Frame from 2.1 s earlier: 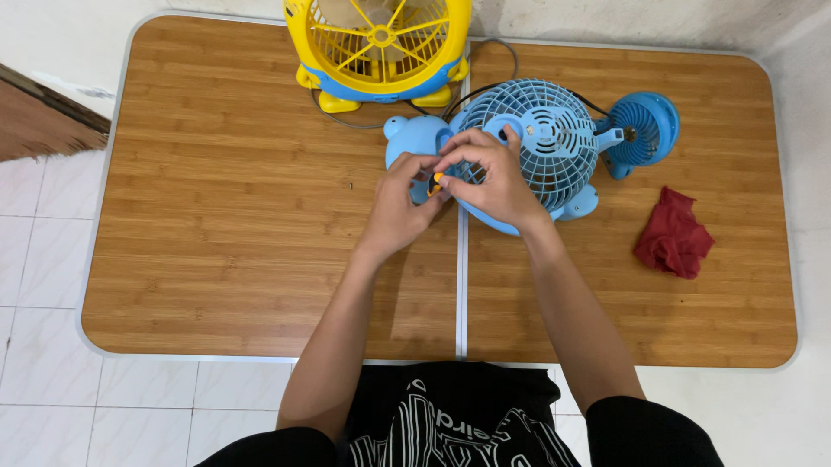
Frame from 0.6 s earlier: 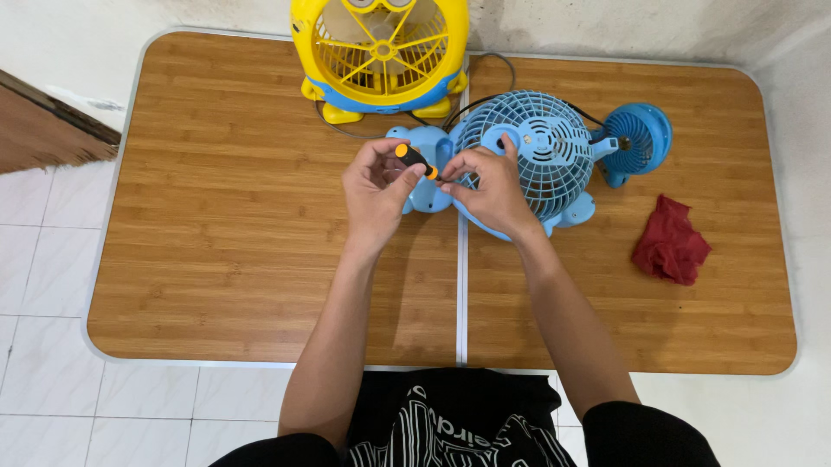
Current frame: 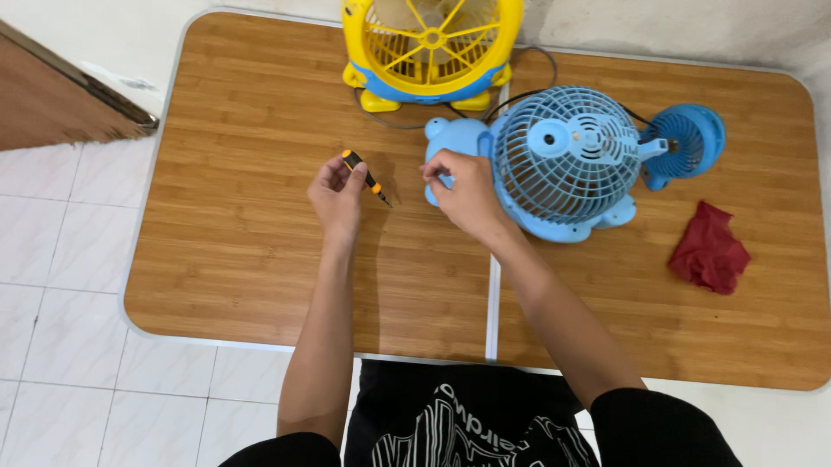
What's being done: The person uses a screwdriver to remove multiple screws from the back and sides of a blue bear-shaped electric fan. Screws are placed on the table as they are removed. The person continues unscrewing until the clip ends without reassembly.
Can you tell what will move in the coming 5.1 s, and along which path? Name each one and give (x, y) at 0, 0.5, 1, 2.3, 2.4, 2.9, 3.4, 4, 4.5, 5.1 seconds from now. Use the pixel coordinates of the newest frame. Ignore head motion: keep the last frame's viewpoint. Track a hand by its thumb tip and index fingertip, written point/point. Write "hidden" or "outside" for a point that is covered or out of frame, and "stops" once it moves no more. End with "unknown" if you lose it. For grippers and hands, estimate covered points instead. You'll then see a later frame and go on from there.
black and orange screwdriver: (365, 175) (365, 193) (362, 191) (528, 176) (528, 177) (535, 185) (534, 190) stops
left hand: (360, 165)/(352, 157) (360, 187)/(352, 177) (359, 187)/(352, 179) (533, 188)/(534, 159) (531, 188)/(532, 159) (534, 194)/(544, 169) (534, 196)/(547, 173) (546, 195)/(541, 180) (537, 196)/(554, 162) (544, 194)/(542, 181)
right hand: (429, 176)/(428, 172) (383, 189)/(381, 183) (382, 192)/(383, 192) (552, 184)/(550, 169) (549, 185)/(548, 172) (547, 188)/(546, 175) (551, 187)/(551, 174) (531, 190)/(548, 182) (534, 193)/(544, 179) (533, 194)/(547, 185)

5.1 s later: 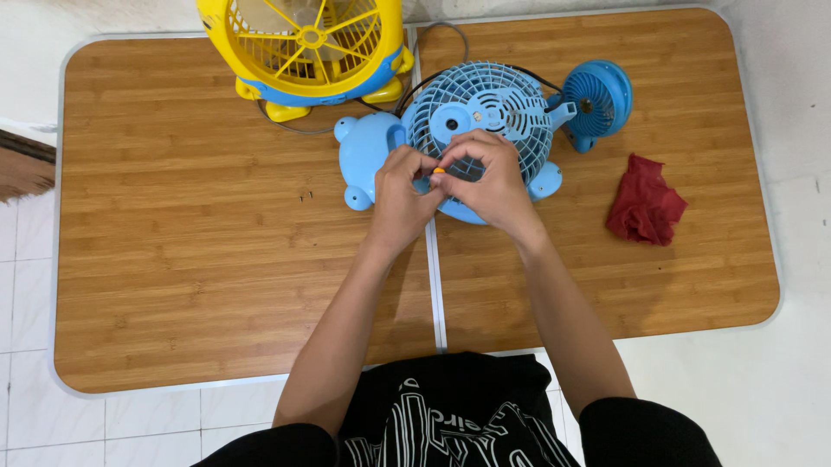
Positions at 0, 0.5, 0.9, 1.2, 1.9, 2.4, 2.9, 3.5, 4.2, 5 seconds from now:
left hand: (445, 178)/(438, 165) (440, 182)/(445, 148) (450, 179)/(433, 168) (452, 187)/(442, 159) (453, 185)/(435, 170) (444, 187)/(451, 158) (449, 184)/(430, 166) (443, 184)/(431, 167) (444, 189)/(438, 167) (441, 189)/(431, 171)

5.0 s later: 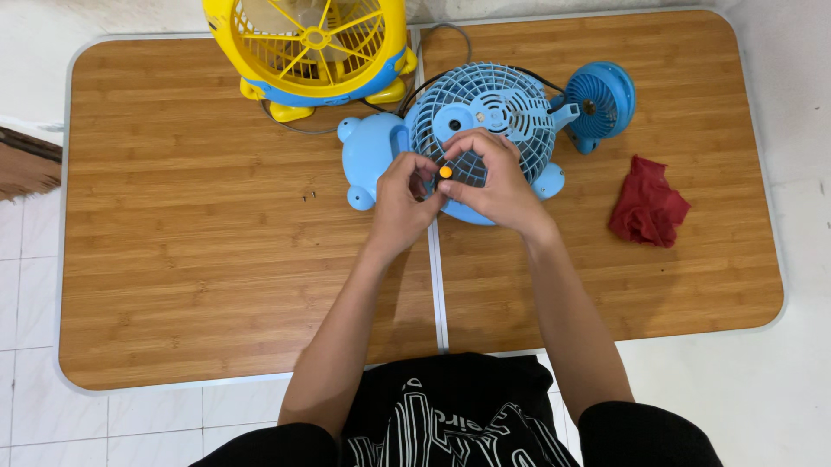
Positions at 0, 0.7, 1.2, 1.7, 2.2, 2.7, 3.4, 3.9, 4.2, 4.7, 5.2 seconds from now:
left hand: (444, 190)/(434, 172) (443, 192)/(440, 171) (444, 191)/(431, 174) (445, 191)/(433, 175) (442, 194)/(432, 177) (443, 203)/(430, 178) (435, 207)/(434, 198) (434, 205)/(430, 201) (434, 200)/(431, 197) stops
right hand: (442, 190)/(450, 163) (442, 194)/(446, 167) (437, 194)/(452, 171) (434, 194)/(449, 172) (435, 197)/(446, 169) (446, 195)/(441, 175) (463, 183)/(457, 160) stops

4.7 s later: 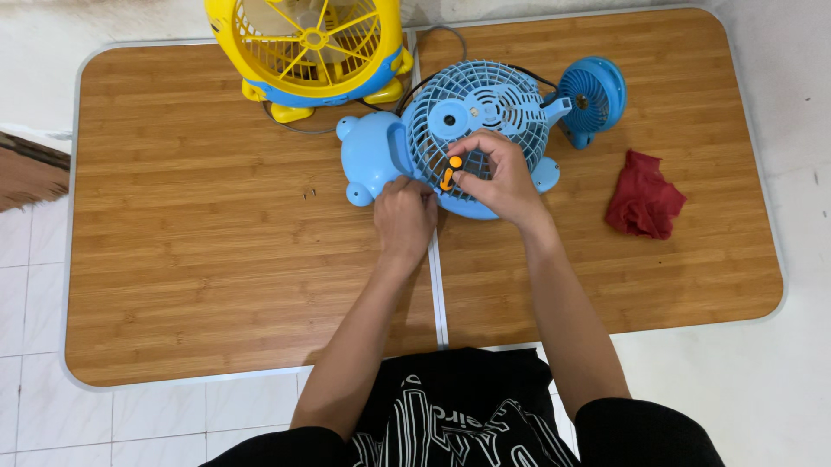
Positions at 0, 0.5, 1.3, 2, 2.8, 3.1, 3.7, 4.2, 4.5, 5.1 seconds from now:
black and orange screwdriver: (449, 174) (448, 175) (450, 175) (451, 176) (450, 174) (425, 168) (339, 192) (344, 195) (345, 186) (433, 158)
left hand: (432, 197)/(429, 195) (431, 195)/(431, 193) (425, 197)/(427, 194) (431, 202)/(429, 204) (433, 198)/(432, 190) (380, 186)/(372, 180) (291, 206)/(290, 195) (290, 208)/(286, 199) (314, 196)/(302, 180) (447, 181)/(429, 130)
right hand: (456, 177)/(451, 157) (455, 177)/(450, 157) (457, 177)/(454, 157) (457, 178)/(454, 158) (457, 176)/(454, 155) (431, 169)/(432, 150) (342, 170)/(344, 163) (349, 174)/(348, 166) (345, 172)/(346, 162) (495, 141)/(498, 132)

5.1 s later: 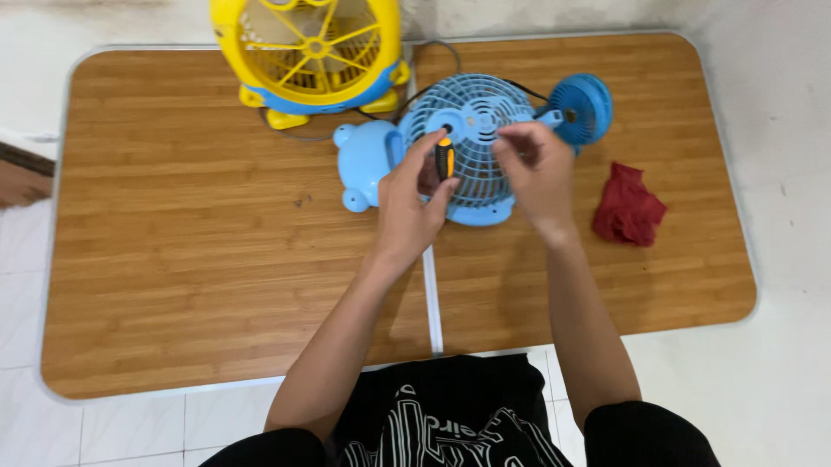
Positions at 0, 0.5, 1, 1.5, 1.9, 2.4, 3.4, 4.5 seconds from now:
black and orange screwdriver: (444, 160) (554, 162) (545, 169) (550, 170) (559, 173) (548, 171) (552, 170) (555, 167)
left hand: (457, 183)/(441, 133) (557, 178)/(559, 148) (556, 180)/(560, 154) (558, 178)/(566, 155) (556, 172)/(583, 150) (575, 174)/(551, 162) (575, 172)/(557, 160) (576, 173)/(560, 153)
right hand: (499, 146)/(502, 138) (546, 203)/(541, 165) (545, 200)/(546, 178) (538, 188)/(540, 178) (538, 188)/(541, 178) (538, 194)/(545, 178) (532, 193)/(546, 178) (538, 188)/(542, 173)

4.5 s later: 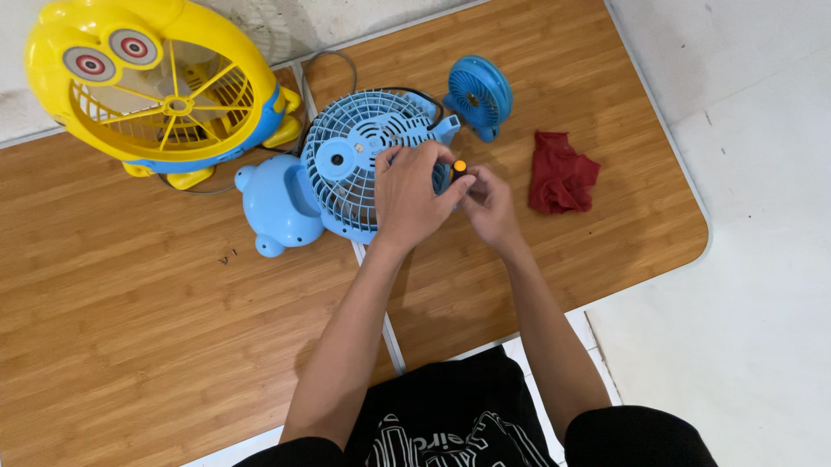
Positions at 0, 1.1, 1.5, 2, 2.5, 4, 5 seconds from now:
black and orange screwdriver: (458, 171) (460, 174) (459, 170) (453, 172) (448, 172) (188, 295) (206, 290)
left hand: (471, 181)/(451, 163) (461, 180)/(468, 162) (471, 182)/(464, 150) (461, 180)/(463, 159) (455, 175)/(455, 152) (196, 281)/(189, 282) (217, 286)/(204, 280)
right hand: (455, 191)/(455, 175) (461, 192)/(454, 179) (458, 192)/(456, 179) (452, 207)/(458, 191) (452, 202)/(458, 193) (233, 300)/(210, 270) (235, 301)/(212, 270)

